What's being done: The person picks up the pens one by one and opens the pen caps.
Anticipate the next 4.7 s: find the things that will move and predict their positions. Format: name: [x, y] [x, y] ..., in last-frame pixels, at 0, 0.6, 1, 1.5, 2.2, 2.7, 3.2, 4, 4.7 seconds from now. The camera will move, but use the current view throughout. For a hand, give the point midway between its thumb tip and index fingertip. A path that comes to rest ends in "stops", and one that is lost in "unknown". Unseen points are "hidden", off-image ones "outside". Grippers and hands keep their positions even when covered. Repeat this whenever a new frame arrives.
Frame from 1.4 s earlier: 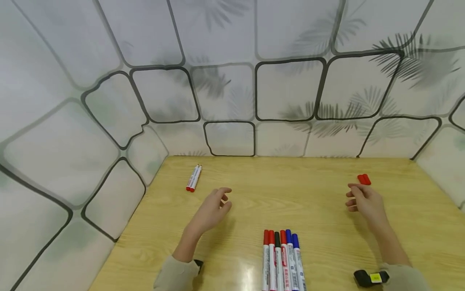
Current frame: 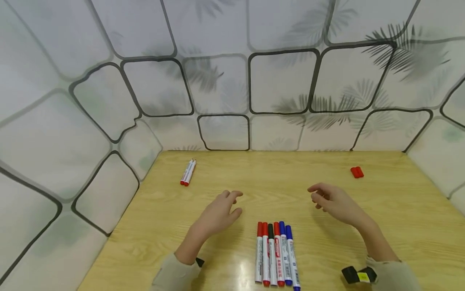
white marker with red cap and grey label: [259, 253] [259, 253] [259, 253] [259, 253] [259, 252] [255, 257] [249, 264] [248, 213] [263, 204]
red marker cap: [260, 229] [260, 229] [260, 229] [260, 229] [258, 228] [253, 228] [247, 229] [252, 208] [274, 202]
left hand: [241, 202] [249, 229] [253, 239] [254, 244] [255, 244] [256, 239] [254, 253] [248, 229] [256, 208]
right hand: [309, 193] [306, 199] [306, 201] [306, 202] [314, 197] [319, 195] [320, 194] [310, 199] [286, 204]

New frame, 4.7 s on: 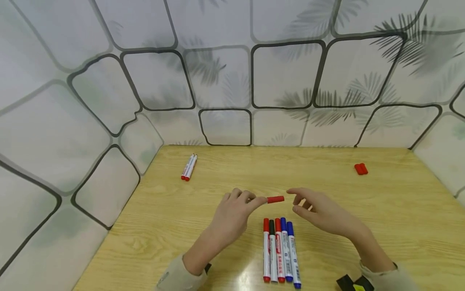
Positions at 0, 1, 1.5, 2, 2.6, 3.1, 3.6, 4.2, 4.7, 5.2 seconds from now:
white marker with red cap and grey label: [264, 200] [273, 211] [273, 214] [271, 215] [271, 217] [268, 216] [267, 219] [262, 225] [259, 228] [192, 185]
red marker cap: [275, 199] [279, 212] [280, 216] [279, 217] [277, 218] [274, 217] [274, 221] [269, 227] [267, 229] [341, 190]
left hand: [257, 205] [263, 210] [264, 212] [263, 214] [263, 214] [261, 212] [260, 216] [254, 220] [255, 229] [197, 190]
right hand: [288, 201] [274, 215] [274, 222] [272, 222] [270, 222] [268, 222] [269, 226] [263, 232] [266, 235] [329, 201]

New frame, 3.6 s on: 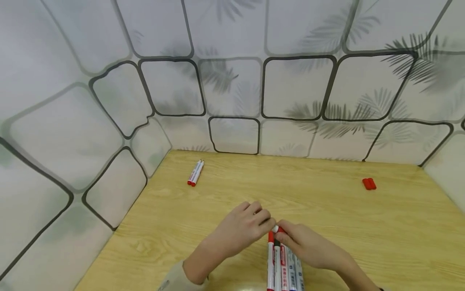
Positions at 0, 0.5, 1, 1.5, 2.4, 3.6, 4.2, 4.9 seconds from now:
white marker with red cap and grey label: [275, 228] [269, 233] [266, 236] [201, 189] [189, 163] [194, 165] [196, 166] [195, 170]
red marker cap: [280, 230] [276, 236] [274, 238] [351, 201] [331, 217] [335, 212] [334, 212] [338, 205]
left hand: [267, 224] [261, 228] [262, 237] [205, 195] [188, 166] [188, 166] [197, 167] [227, 174]
right hand: [275, 235] [270, 241] [272, 244] [338, 212] [326, 221] [325, 211] [323, 213] [332, 205]

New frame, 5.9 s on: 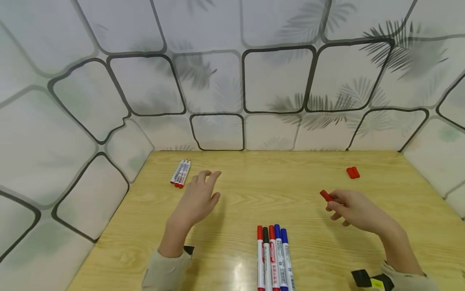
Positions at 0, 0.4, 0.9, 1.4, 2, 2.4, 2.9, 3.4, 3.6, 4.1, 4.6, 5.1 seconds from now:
red marker cap: [326, 196] [329, 194] [354, 179] [373, 173] [361, 170] [358, 171] [360, 174] stops
left hand: [220, 183] [220, 185] [216, 186] [213, 185] [209, 185] [209, 187] [209, 189] [213, 187] [216, 187] [236, 193] [256, 244] [259, 260]
right hand: [325, 206] [330, 202] [357, 185] [375, 180] [365, 175] [363, 175] [367, 177] [357, 176] [343, 173] [302, 183] [295, 190] [294, 194]

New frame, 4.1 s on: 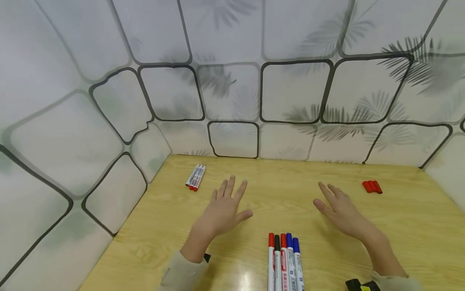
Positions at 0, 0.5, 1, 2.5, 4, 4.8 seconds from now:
white marker with red cap and red end: [271, 264] [271, 264] [270, 264] [262, 230] [261, 211] [270, 217]
red marker cap: [271, 240] [271, 240] [268, 238] [267, 226] [284, 219] [277, 219]
left hand: [250, 197] [268, 249] [270, 266] [256, 240] [274, 218] [263, 216]
right hand: [316, 192] [308, 198] [308, 202] [304, 206] [280, 222] [277, 226]

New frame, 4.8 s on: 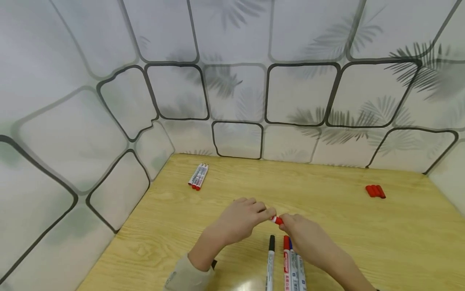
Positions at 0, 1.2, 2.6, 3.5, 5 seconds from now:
white marker with red cap and red end: [272, 218] [274, 217] [277, 223] [250, 196] [188, 165]
red marker cap: [280, 221] [282, 220] [284, 227] [307, 207] [320, 198]
left hand: [267, 217] [273, 219] [274, 229] [250, 200] [187, 171]
right hand: [280, 228] [276, 217] [281, 232] [302, 214] [313, 196]

